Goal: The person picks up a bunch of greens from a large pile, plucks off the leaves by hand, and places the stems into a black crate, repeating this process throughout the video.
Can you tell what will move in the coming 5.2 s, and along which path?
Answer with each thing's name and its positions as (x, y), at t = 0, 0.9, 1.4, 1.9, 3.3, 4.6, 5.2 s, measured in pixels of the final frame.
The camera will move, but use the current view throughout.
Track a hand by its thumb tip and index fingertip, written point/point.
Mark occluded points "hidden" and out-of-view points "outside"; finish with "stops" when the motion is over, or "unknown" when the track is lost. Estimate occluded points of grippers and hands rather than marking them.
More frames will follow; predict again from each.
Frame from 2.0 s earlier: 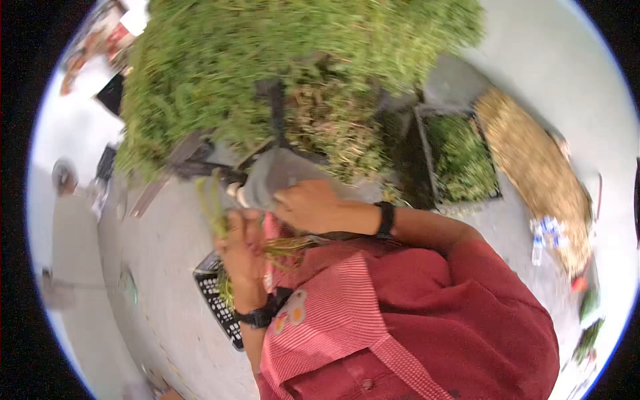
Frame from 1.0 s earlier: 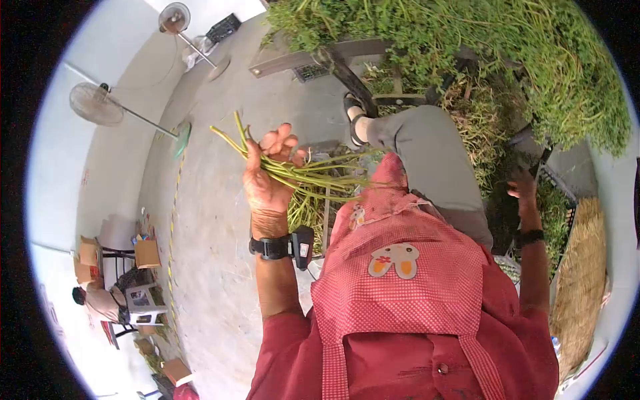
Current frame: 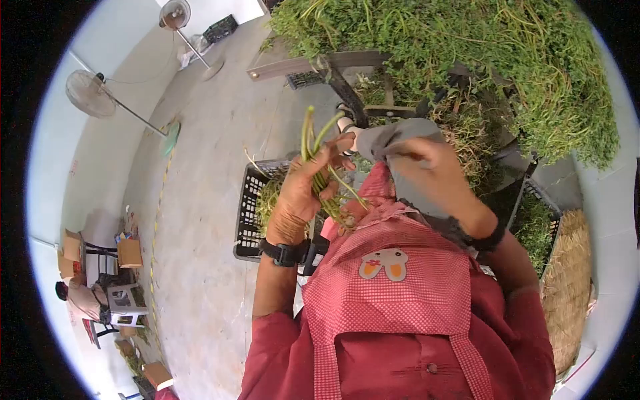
bundle of bare green stems: (318, 172) (350, 172) (247, 167) hidden hidden hidden hidden
left hand: (320, 145)/(344, 140) (354, 173)/(355, 163) (252, 170)/(230, 153) (348, 193)/(346, 184) (388, 203)/(381, 203) (391, 204)/(382, 203) (393, 181)/(394, 181)
right hand: (397, 161)/(394, 152) (408, 170)/(405, 170) (548, 183)/(548, 191) (495, 120)/(490, 116) (501, 113)/(498, 101) (492, 8)/outside outside

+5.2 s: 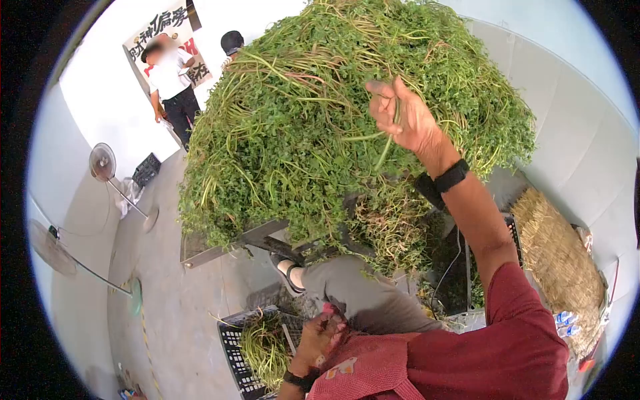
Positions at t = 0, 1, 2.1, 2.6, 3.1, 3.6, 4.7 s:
leafy sprig with reddish stem: hidden (330, 92) (387, 147) (355, 246) (314, 285) (328, 280) (348, 261)
left hand: (338, 324)/(340, 322) (339, 325)/(341, 323) (340, 317)/(343, 320) (326, 314)/(327, 305) (342, 315)/(319, 298) (311, 321)/(309, 310) (290, 331)/(295, 324)
right hand: (398, 75)/(370, 88) (324, 110)/(332, 103) (380, 145)/(371, 135) (357, 249)/(346, 232) (316, 292)/(313, 282) (329, 278)/(326, 278) (359, 250)/(352, 251)

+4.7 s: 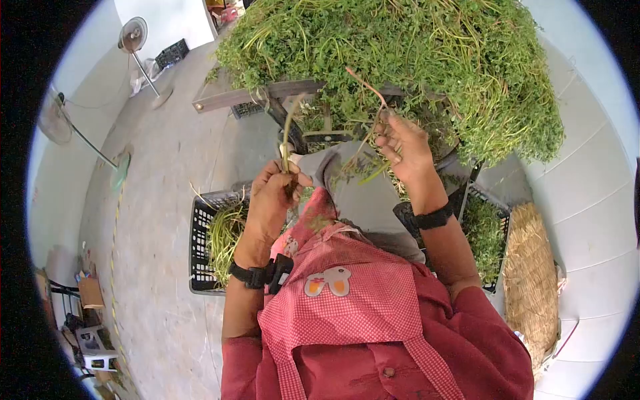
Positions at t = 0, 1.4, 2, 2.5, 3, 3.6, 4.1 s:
leafy sprig with reddish stem: (378, 122) (446, 135) (451, 143) hidden hidden hidden hidden
curved yellow-green leafy stem: (287, 165) (304, 174) (321, 196) (253, 199) (215, 208) (288, 187) (295, 174)
left hand: (288, 173)/(297, 168) (295, 163)/(315, 172) (333, 188)/(338, 196) (256, 183)/(265, 187) (224, 198)/(229, 199) (301, 193)/(301, 197) (288, 172)/(301, 177)
right hand: (393, 113)/(384, 116) (454, 115)/(448, 130) (455, 121)/(444, 134) (451, 172)/(447, 176) (428, 176)/(426, 166) (385, 183)/(382, 170) (435, 138)/(428, 139)

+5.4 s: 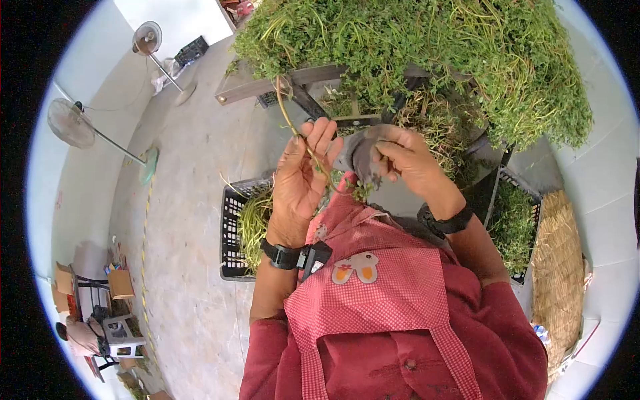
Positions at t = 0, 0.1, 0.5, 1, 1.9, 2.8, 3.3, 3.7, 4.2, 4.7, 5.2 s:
curved yellow-green leafy stem: (308, 148) (312, 150) (318, 154) (325, 157) (332, 163) (330, 165) (319, 156) (317, 154) (318, 156) (312, 154) (306, 154)
left hand: (298, 139)/(311, 128) (300, 140)/(312, 127) (306, 142)/(319, 134) (318, 147)/(327, 138) (323, 147)/(332, 138) (315, 140)/(320, 134) (306, 139)/(317, 129) (299, 138)/(313, 125) (305, 137)/(319, 128) (298, 138)/(318, 127) (298, 139)/(313, 129)
right hand: (377, 143)/(369, 146) (373, 152)/(364, 153) (350, 188)/(346, 184) (368, 157)/(365, 164) (352, 167)/(354, 177) (347, 183)/(346, 192) (357, 172)/(354, 183) (348, 191)/(351, 201) (345, 210)/(354, 215) (357, 183)/(357, 192) (350, 205)/(348, 215)

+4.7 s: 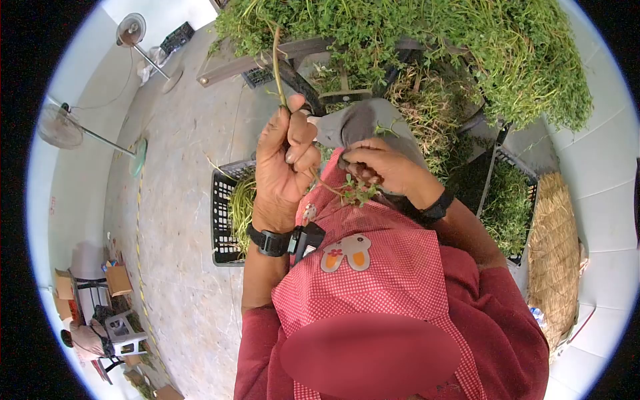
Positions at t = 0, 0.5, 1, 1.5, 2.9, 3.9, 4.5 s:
curved yellow-green leafy stem: (293, 130) (289, 131) (291, 130) (294, 134) (270, 100) (216, 111) (195, 156)
left hand: (278, 114)/(299, 100) (279, 115)/(296, 103) (281, 109)/(297, 99) (284, 112)/(300, 103) (278, 123)/(293, 110) (226, 124)/(240, 107) (197, 168)/(198, 162)
right hand: (346, 160)/(346, 170) (338, 185)/(337, 196) (343, 173)/(341, 188) (337, 193)/(338, 203) (359, 152)/(359, 162) (381, 144)/(380, 153) (515, 185)/(516, 185)

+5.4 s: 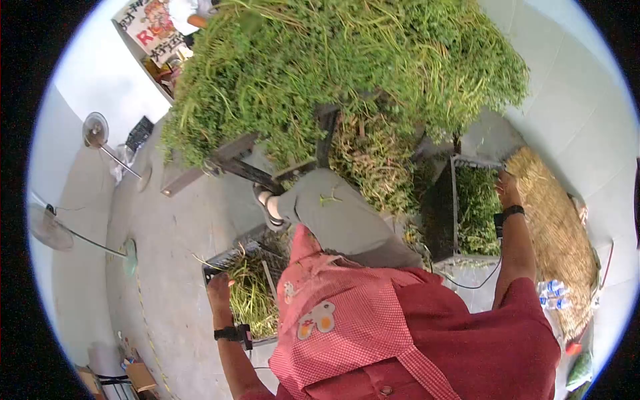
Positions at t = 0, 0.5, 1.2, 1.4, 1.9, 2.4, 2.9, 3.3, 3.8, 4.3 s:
large branching leafy plant: (199, 26) (199, 26) (258, 8) (269, 33) (276, 58) (255, 63) stops
long pale green leafy stem: hidden hidden hidden hidden hidden hidden (245, 64) (254, 85) (227, 112) (229, 156)
left hand: (226, 276)/(227, 274) (234, 256)/(240, 254) (258, 253)/(264, 252) (263, 246)/(269, 244) (271, 227)/(279, 226) (265, 212)/(273, 211) (214, 139)/(215, 133) (236, 105)/(234, 97) (183, 139)/(194, 132) (209, 158)/(220, 153)
right hand: (497, 168)/(499, 168) (356, 39)/(358, 39) (278, 36)/(283, 28) (302, 57)/(303, 50) (311, 77)/(310, 68) (245, 54)/(248, 45) (254, 67)/(255, 63) (268, 85)/(264, 81) (268, 102)/(267, 97) (270, 155)/(263, 136)

